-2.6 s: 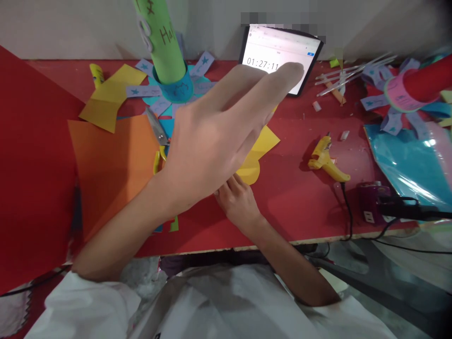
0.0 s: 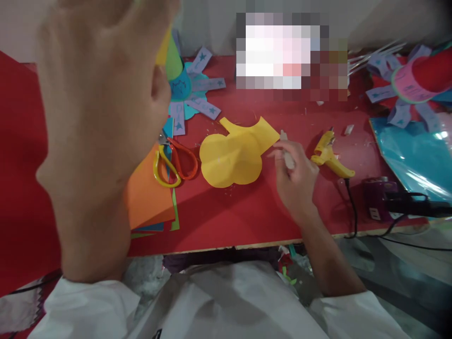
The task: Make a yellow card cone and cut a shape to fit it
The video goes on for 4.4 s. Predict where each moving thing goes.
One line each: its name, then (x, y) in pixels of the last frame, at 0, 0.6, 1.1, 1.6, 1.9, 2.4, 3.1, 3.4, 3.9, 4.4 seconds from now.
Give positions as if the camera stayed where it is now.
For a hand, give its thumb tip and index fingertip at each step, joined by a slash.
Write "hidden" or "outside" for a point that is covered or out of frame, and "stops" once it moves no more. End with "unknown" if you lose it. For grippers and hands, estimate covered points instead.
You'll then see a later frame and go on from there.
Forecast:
yellow card cone: (164, 49) (126, 147) stops
yellow flower-shaped card cutout: (231, 159) (233, 161) (240, 166) (239, 171) (237, 175) stops
white craft knife: (287, 153) (273, 135) (254, 114) (260, 143) (263, 145) (250, 156) (246, 159) stops
left hand: (157, 75)/(177, 16) (237, 132)/(239, 112) (216, 163)/(226, 133) (217, 173)/(216, 164) (219, 171)/(226, 156) (217, 175)/(227, 152) stops
right hand: (277, 154)/(271, 148) (263, 143)/(260, 135) (245, 124)/(237, 125) (253, 141)/(240, 140) (253, 145)/(247, 145) (236, 158)/(239, 159) (232, 160)/(235, 162) (230, 162)/(234, 163) stops

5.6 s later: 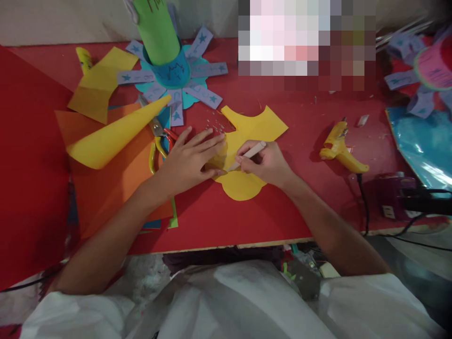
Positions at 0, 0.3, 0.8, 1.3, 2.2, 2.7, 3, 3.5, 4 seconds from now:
white craft knife: (249, 155) (249, 156) (251, 156) (253, 155) (295, 135) (272, 141) (264, 144) stops
left hand: (218, 167)/(229, 144) (217, 168)/(229, 144) (218, 168)/(229, 143) (219, 169)/(230, 143) (214, 153)/(227, 146) (225, 181)/(228, 136) stops
right hand: (233, 159)/(238, 161) (234, 160)/(240, 162) (240, 162)/(242, 164) (244, 162)/(245, 166) (283, 127)/(274, 139) (253, 137)/(251, 145) (242, 145)/(249, 151) (245, 147)/(250, 152) (249, 149)/(253, 155)

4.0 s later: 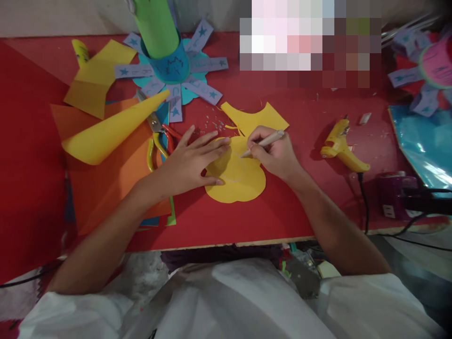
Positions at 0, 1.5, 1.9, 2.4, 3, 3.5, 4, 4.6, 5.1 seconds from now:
white craft knife: (265, 143) (265, 155) (268, 150) (268, 150) (269, 150) (271, 150) (267, 147) (267, 142) (267, 141)
left hand: (222, 179)/(233, 149) (224, 179)/(233, 150) (234, 185)/(252, 161) (236, 189)/(257, 169) (233, 190)/(250, 172) (236, 192)/(257, 167) (241, 190)/(256, 157) (242, 190)/(255, 153) (249, 193)/(261, 143)
right hand: (248, 146)/(253, 152) (243, 160)/(249, 164) (241, 156)/(244, 160) (239, 156)/(244, 162) (241, 154)/(248, 164) (243, 154)/(243, 161) (241, 147)/(241, 156) (245, 140)/(247, 153) (246, 136)/(245, 149)

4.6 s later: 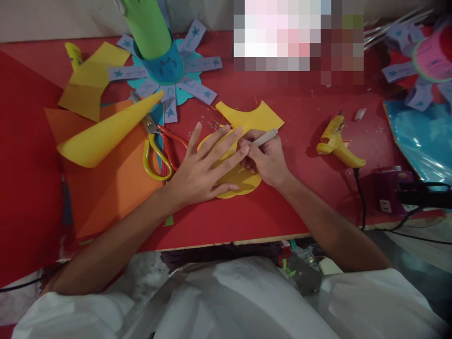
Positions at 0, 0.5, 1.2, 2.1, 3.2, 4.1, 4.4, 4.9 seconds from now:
white craft knife: (261, 140) (260, 139) (256, 138) (243, 144) (247, 152) stops
left hand: (238, 189)/(249, 151) (244, 192)/(254, 142) (223, 167)/(236, 164) (234, 167)/(226, 169) (226, 163)/(229, 163) (221, 162)/(225, 168) (226, 162)/(228, 164) (219, 162)/(226, 164)
right hand: (238, 139)/(241, 151) (238, 135)/(240, 148) (239, 133)/(236, 141) (227, 158)/(224, 145) (232, 151)/(229, 147) (232, 154)/(229, 149) (232, 154)/(229, 148) (229, 156)/(228, 150)

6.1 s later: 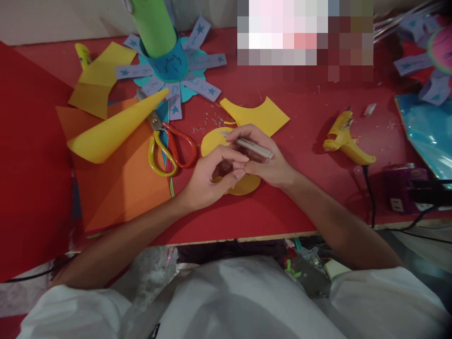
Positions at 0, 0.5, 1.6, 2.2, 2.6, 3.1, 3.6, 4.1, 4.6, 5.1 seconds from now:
left hand: (245, 173)/(244, 164) (245, 175)/(241, 166) (246, 177)/(242, 167) (243, 174)/(243, 166) (245, 175)/(243, 166) (245, 175)/(242, 166) (245, 172)/(242, 167) (233, 161)/(240, 158) (231, 166)/(236, 167) (230, 165)/(234, 166)
right hand: (238, 169)/(231, 142) (235, 171)/(230, 142) (235, 174)/(233, 143) (235, 172)/(231, 143) (233, 171)/(231, 144) (236, 170)/(231, 143) (232, 175)/(229, 146) (232, 165)/(229, 145) (230, 156)/(235, 145) (231, 156)/(233, 147)

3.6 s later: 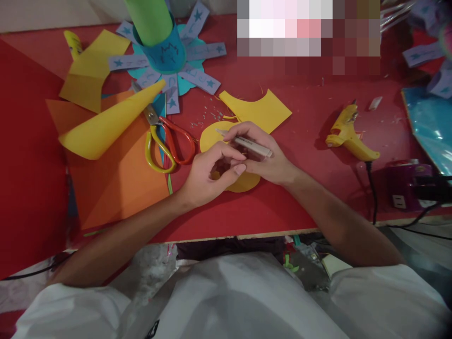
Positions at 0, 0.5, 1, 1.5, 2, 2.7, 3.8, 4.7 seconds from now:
left hand: (246, 168)/(242, 163) (233, 157)/(240, 154) (231, 162)/(236, 163) (230, 161)/(234, 162) (225, 159)/(232, 164) (224, 159)/(231, 161) (235, 158)/(232, 162) (214, 141)/(202, 157)
right hand: (232, 171)/(228, 141) (232, 161)/(229, 140) (229, 152)/(235, 140) (230, 151)/(232, 142) (231, 151)/(231, 142) (231, 151)/(235, 139) (238, 149)/(236, 137) (239, 145)/(240, 139)

